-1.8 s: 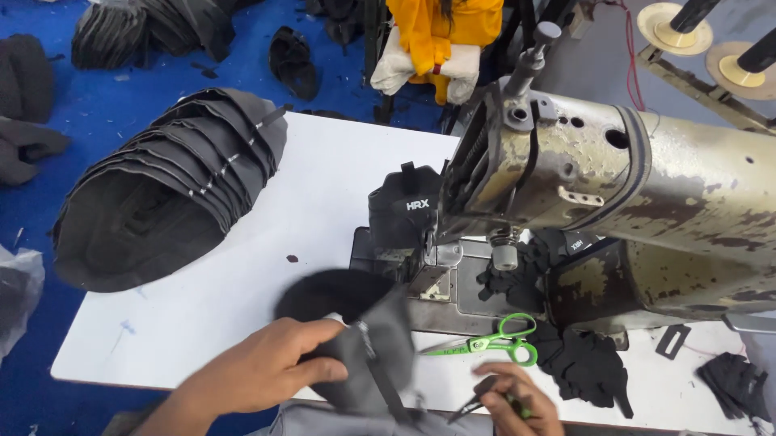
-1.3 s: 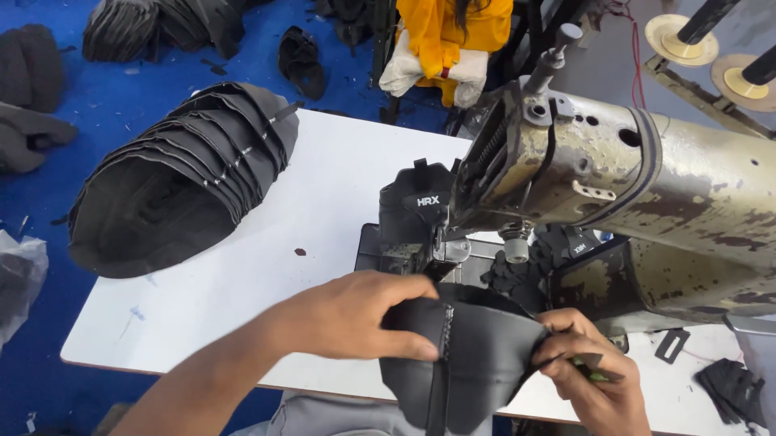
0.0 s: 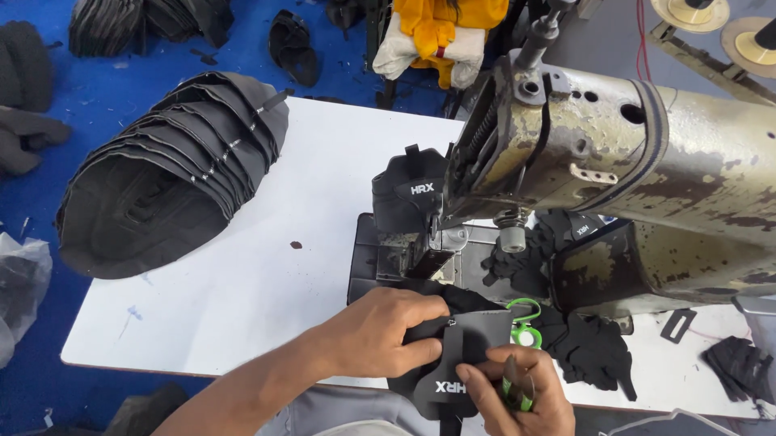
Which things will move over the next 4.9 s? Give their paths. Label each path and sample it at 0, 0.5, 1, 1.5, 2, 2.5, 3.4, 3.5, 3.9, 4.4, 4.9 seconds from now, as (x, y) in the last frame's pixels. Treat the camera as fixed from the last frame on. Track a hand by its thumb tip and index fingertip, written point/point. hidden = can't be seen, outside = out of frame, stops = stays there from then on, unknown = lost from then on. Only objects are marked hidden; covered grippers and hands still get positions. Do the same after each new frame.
black shoe upper: (451, 345) (447, 338) (443, 343) (437, 343) (437, 339) (441, 339) (433, 301) (428, 290) (428, 263) (428, 252) (427, 255)
black HRX logo patch: (449, 378) (449, 372) (439, 357) (440, 347) (441, 341) (441, 345) (431, 305) (428, 292) (426, 263) (425, 253) (424, 247)
green-handled thread snips: (517, 383) (518, 369) (546, 332) (508, 317) (503, 312) (503, 317) (497, 276) (490, 260) (485, 233) hidden hidden
left hand: (436, 350)/(440, 324) (447, 359)/(437, 340) (441, 335)/(429, 323) (441, 324)/(425, 319) (438, 320)/(422, 317) (439, 324)/(428, 316) (426, 280)/(413, 281) (425, 264)/(415, 268) (422, 236)/(421, 244) (423, 229)/(424, 234) (420, 228)/(422, 224)
right hand: (471, 374)/(494, 355) (469, 365)/(503, 361) (514, 319)/(517, 299) (461, 329)/(475, 302) (451, 330)/(484, 303) (453, 333)/(486, 308) (443, 298)/(472, 265) (444, 284)/(473, 251) (439, 257)/(456, 220) (455, 244)/(443, 228) (439, 242)/(447, 223)

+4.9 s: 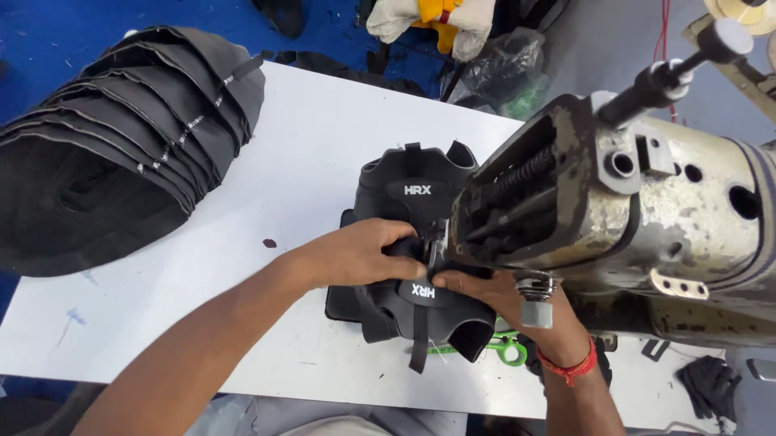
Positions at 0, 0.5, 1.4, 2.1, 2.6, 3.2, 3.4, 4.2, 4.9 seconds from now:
black shoe upper: (427, 300) (426, 297) (423, 279) (428, 280) (429, 274) (430, 266) (426, 267) (401, 257) (411, 274)
black HRX logo patch: (423, 289) (424, 289) (420, 255) (423, 254) (423, 243) (417, 239) (415, 244) (414, 250) (420, 252)
green-handled thread snips: hidden hidden (487, 271) (489, 270) (487, 280) hidden hidden (491, 307) (491, 299)
left hand: (422, 272)/(422, 258) (413, 285)/(414, 259) (400, 242)/(398, 188) (430, 275)/(419, 217) (423, 262)/(420, 208) (429, 257)/(406, 214) (422, 264)/(398, 225) (424, 289)/(424, 254) (422, 257)/(408, 229)
right hand: (441, 286)/(452, 260) (451, 281)/(458, 268) (476, 281)/(456, 257) (460, 283)/(461, 261) (470, 278)/(460, 256) (481, 259)/(463, 241) (489, 257)/(482, 245) (481, 297)/(477, 271) (479, 284)/(476, 266)

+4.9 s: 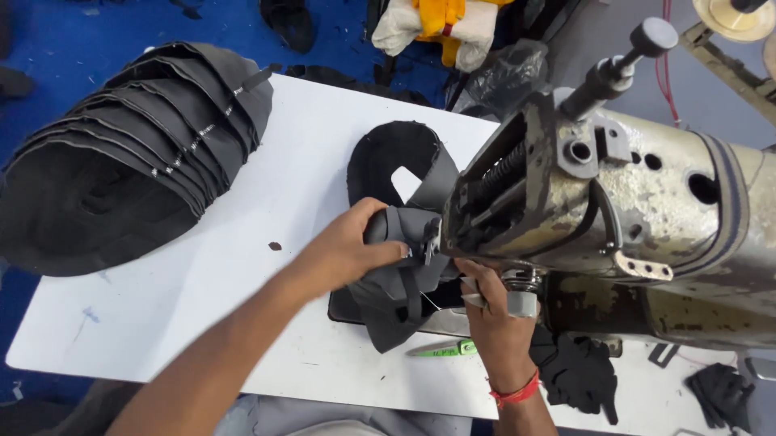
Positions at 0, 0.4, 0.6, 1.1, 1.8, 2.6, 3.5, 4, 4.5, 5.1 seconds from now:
black shoe upper: (398, 269) (401, 267) (399, 269) (400, 267) (402, 296) (357, 321) (382, 303) (402, 294) stops
black shoe upper: (400, 167) (400, 167) (400, 167) (400, 167) (400, 167) (197, 239) (259, 125) hidden hidden hidden
black HRX logo patch: (406, 247) (407, 248) (407, 248) (406, 243) (403, 272) hidden (392, 282) (403, 276) (411, 272) (410, 269)
green-handled thread snips: (475, 293) (478, 289) (478, 288) (471, 288) hidden hidden (412, 305) (508, 305) (476, 285) (475, 281)
left hand: (407, 251)/(396, 226) (406, 254)/(394, 217) (406, 249)/(394, 216) (406, 247)/(398, 217) (346, 279)/(341, 237) (329, 266)/(340, 236) (309, 196)/(315, 156) (378, 311)/(400, 245) (401, 282)/(390, 255) (404, 285)/(397, 260)
right hand: (464, 279)/(460, 260) (467, 276)/(465, 259) (467, 275)/(463, 256) (472, 277)/(458, 251) (537, 350)/(510, 333) (357, 269)/(393, 270) (385, 298)/(428, 291) (480, 302)/(474, 282) (443, 291)/(443, 290) (442, 276)/(455, 282)

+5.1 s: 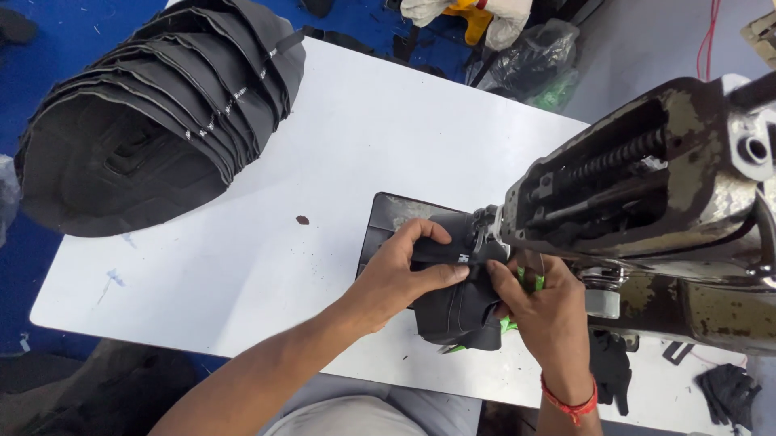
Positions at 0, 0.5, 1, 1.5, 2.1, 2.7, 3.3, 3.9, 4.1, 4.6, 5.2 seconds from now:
black shoe upper: (455, 279) (457, 278) (456, 278) (457, 278) (456, 279) (464, 278) (461, 279) (462, 280) (463, 278) (453, 271) (456, 263)
green-handled thread snips: (529, 272) (536, 272) (541, 273) (560, 286) (543, 276) (569, 287) (557, 278) (543, 272) (537, 272) (533, 272) (534, 266)
left hand: (461, 272)/(449, 246) (454, 270)/(447, 243) (460, 273)/(446, 244) (462, 272)/(449, 242) (455, 272)/(447, 243) (463, 268)/(452, 244) (462, 267)/(451, 242) (465, 268)/(451, 243) (465, 269)/(453, 244) (457, 245)/(457, 233) (460, 249)/(459, 230)
right hand: (494, 265)/(506, 273) (502, 262)/(512, 269) (507, 266)/(500, 260) (535, 266)/(515, 258) (501, 276)/(493, 262) (545, 262)/(522, 254) (516, 270)/(515, 256) (508, 266)/(518, 272) (492, 269)/(501, 263) (482, 265)/(493, 240) (487, 256)/(490, 256)

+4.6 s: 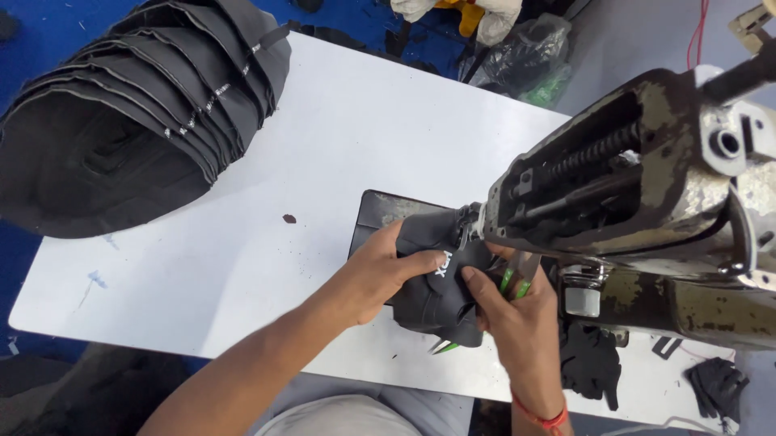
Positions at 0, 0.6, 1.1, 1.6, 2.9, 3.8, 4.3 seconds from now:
black shoe upper: (439, 276) (441, 268) (448, 258) (443, 255) (445, 244) (445, 229) (443, 226)
black HRX logo patch: (444, 264) (447, 257) (450, 251) (449, 247) (455, 236) (456, 218) (449, 213)
green-handled thread snips: (518, 277) (519, 271) (526, 268) (526, 289) (470, 339) (482, 303) (495, 295)
left hand: (441, 251)/(443, 238) (445, 255)/(445, 235) (451, 244)/(445, 223) (449, 256)/(448, 219) (452, 255)/(444, 210) (455, 240)/(446, 189) (449, 234)/(438, 192)
right hand: (467, 271)/(479, 245) (472, 261)/(476, 261) (478, 255)/(475, 263) (486, 284)/(499, 258) (446, 317)/(472, 278) (468, 291)/(485, 250) (476, 277)/(486, 243)

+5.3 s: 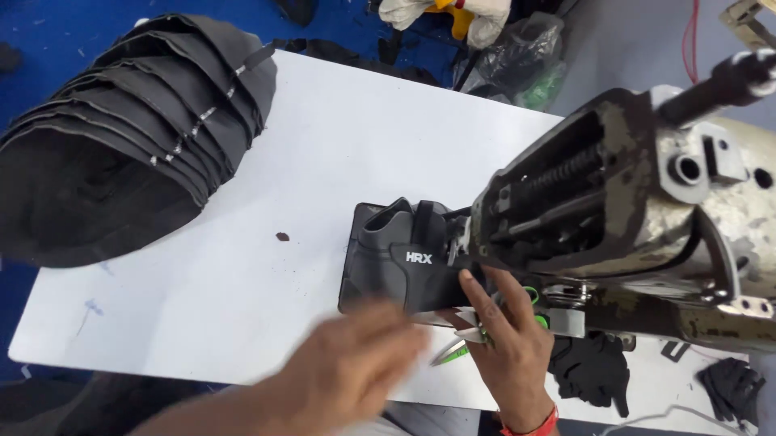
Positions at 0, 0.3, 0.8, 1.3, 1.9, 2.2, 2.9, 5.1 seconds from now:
black shoe upper: (410, 260) (412, 260) (413, 261) (424, 248) (432, 238) (424, 234) (434, 208) (403, 190)
black HRX logo patch: (420, 258) (427, 258) (424, 253) (428, 251) (433, 231) hidden hidden (420, 187)
green-handled thread snips: (475, 329) (464, 326) (461, 311) (476, 292) (480, 280) (483, 296) (492, 335) (582, 365)
left hand: (421, 357)/(427, 334) (421, 271)/(430, 224) (425, 272)/(436, 231) (427, 269)/(427, 223) (431, 255)/(433, 205) (446, 230)/(462, 195) (460, 207)/(486, 164) unknown
right hand: (450, 312)/(465, 272) (464, 313)/(460, 272) (473, 298)/(463, 259) (483, 272)/(469, 245) (485, 267)/(477, 245) (495, 277)/(485, 254) (474, 317)/(476, 300) (569, 365)/(578, 359)

